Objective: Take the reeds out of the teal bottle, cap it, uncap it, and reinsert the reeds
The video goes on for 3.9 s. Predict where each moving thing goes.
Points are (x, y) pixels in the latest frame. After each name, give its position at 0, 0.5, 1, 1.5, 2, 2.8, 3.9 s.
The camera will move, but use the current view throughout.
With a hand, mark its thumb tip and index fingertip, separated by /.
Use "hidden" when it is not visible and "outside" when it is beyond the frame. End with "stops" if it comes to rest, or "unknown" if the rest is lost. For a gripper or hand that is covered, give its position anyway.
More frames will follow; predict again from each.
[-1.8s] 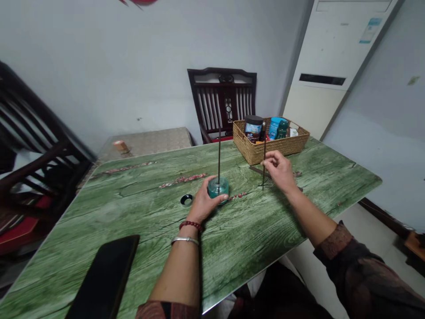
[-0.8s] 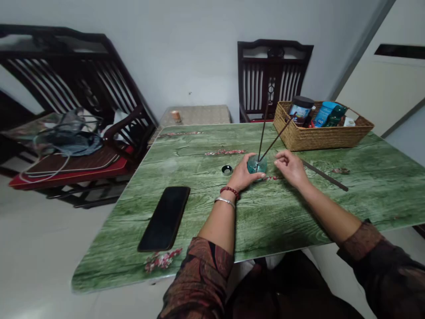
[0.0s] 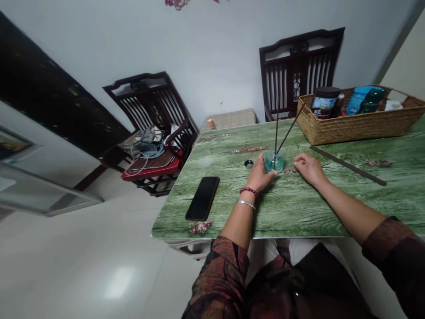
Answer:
dark reed stick: hidden hidden hidden (325, 160) (338, 117) (277, 128) hidden
left hand: (278, 173)/(265, 153) (282, 162)/(269, 141) (281, 162)/(271, 143) (281, 164)/(272, 144) (283, 165)/(273, 146) stops
right hand: (296, 163)/(295, 163) (319, 152)/(316, 151) (335, 159)/(334, 159) (335, 160)/(333, 162) (327, 125)/(327, 124) (295, 139)/(294, 137) (338, 161)/(338, 161)

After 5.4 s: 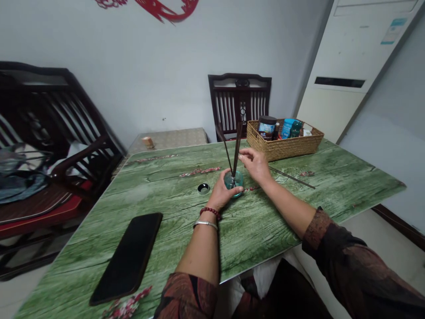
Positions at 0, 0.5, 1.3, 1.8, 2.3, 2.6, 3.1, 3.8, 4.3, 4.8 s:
dark reed stick: hidden hidden (280, 176) (267, 132) (249, 141) (241, 147) (246, 149) (246, 149) hidden hidden
dark reed stick: hidden hidden hidden hidden (294, 177) (294, 177) (286, 173) (289, 151) (246, 149) hidden
right hand: (240, 156)/(239, 154) (288, 173)/(285, 171) (283, 174)/(282, 175) (263, 138)/(263, 137) (245, 142)/(248, 145) (238, 150)/(241, 151) (283, 167)/(281, 165) (285, 157)/(283, 156) (240, 155)/(241, 156) (239, 175)/(242, 173)

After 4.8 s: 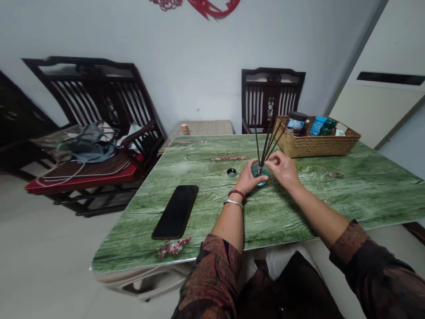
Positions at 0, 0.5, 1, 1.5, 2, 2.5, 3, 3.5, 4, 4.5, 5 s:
teal glass bottle: (260, 173) (260, 172) (256, 170) (255, 160) (251, 144) (252, 143) (252, 143) (252, 143) (250, 145) (258, 164) (262, 170)
bunch of dark reeds: (267, 144) (267, 144) (267, 144) (260, 129) (253, 118) (253, 119) (253, 119) (253, 119) (248, 120) (262, 138) (274, 134)
left hand: (268, 179)/(258, 161) (267, 177)/(258, 161) (264, 176)/(254, 159) (259, 164)/(251, 151) (253, 146)/(243, 137) (245, 154)/(240, 149) (252, 156)/(243, 141) (246, 156)/(241, 145) (256, 141)/(244, 130) (264, 163)/(255, 151) (238, 162)/(234, 155)
right hand: (266, 162)/(268, 161) (273, 165)/(273, 167) (265, 176)/(262, 173) (266, 170)/(263, 171) (264, 170)/(262, 172) (268, 167)/(269, 164) (281, 146)/(279, 133) (278, 155)/(275, 143) (274, 148)/(271, 147) (261, 151)/(262, 140) (266, 133)/(262, 144)

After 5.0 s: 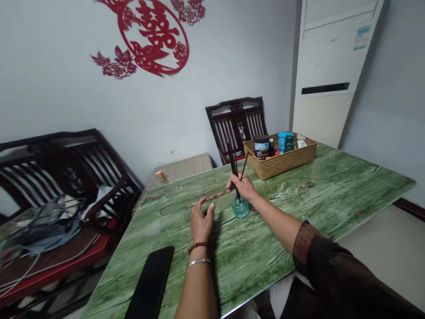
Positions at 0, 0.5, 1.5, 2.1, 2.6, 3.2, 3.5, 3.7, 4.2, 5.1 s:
silver ring cap: (205, 213) (211, 213) (223, 189) (237, 195) (239, 194) (240, 193) (238, 194) (231, 193) (238, 194) (239, 193)
bunch of dark reeds: (236, 172) (257, 171) (282, 185) stops
left hand: (213, 205)/(209, 198) (214, 212)/(216, 205) (222, 191)/(217, 184) (239, 199)/(233, 194) (240, 200)/(236, 193) (239, 200)/(234, 188) (239, 198)/(234, 190) (235, 197)/(228, 192) (239, 200)/(234, 193) (235, 197)/(234, 190)
right hand: (228, 174)/(229, 183) (262, 181)/(264, 180) (254, 205)/(249, 191) (236, 215)/(235, 196) stops

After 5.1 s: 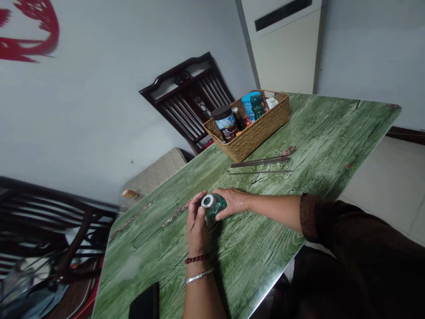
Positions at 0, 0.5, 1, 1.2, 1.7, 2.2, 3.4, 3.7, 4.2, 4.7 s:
silver ring cap: (208, 201) (209, 202) (209, 202) (208, 202) (210, 202) (210, 201) (206, 204) (206, 204) (206, 204) (202, 210)
left hand: (205, 206)/(203, 195) (215, 206)/(198, 193) (216, 206)/(198, 193) (214, 209)/(196, 192) (214, 207)/(203, 194) (216, 204)/(208, 195) (210, 235)/(202, 251) (211, 233)/(203, 250) (195, 213)/(184, 199) (205, 215)/(201, 198)
right hand: (218, 220)/(211, 198) (217, 220)/(211, 198) (217, 220)/(211, 198) (218, 220)/(211, 198) (216, 219)/(213, 199) (217, 220)/(212, 198) (232, 205)/(247, 206) (232, 202)/(245, 206) (217, 221)/(211, 195) (214, 226)/(208, 203)

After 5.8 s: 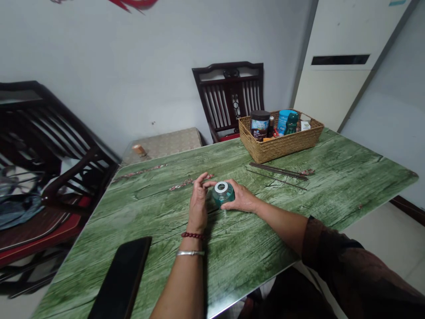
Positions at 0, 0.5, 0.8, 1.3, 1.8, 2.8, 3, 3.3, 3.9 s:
silver ring cap: (221, 188) (221, 187) (221, 187) (221, 187) (192, 189) (185, 203) stops
dark reed stick: hidden hidden hidden hidden hidden hidden (276, 175) (273, 175) (223, 157)
left hand: (201, 187)/(208, 174) (201, 187)/(205, 173) (201, 187)/(206, 173) (221, 195)/(213, 174) (202, 191)/(191, 185) (231, 201)/(222, 180) stops
right hand: (221, 209)/(222, 185) (221, 209)/(222, 185) (221, 209)/(222, 185) (221, 209)/(222, 185) (221, 209)/(222, 185) (269, 177)/(267, 174) (283, 179)/(283, 178) (277, 177)/(276, 178) (221, 160)/(227, 157)

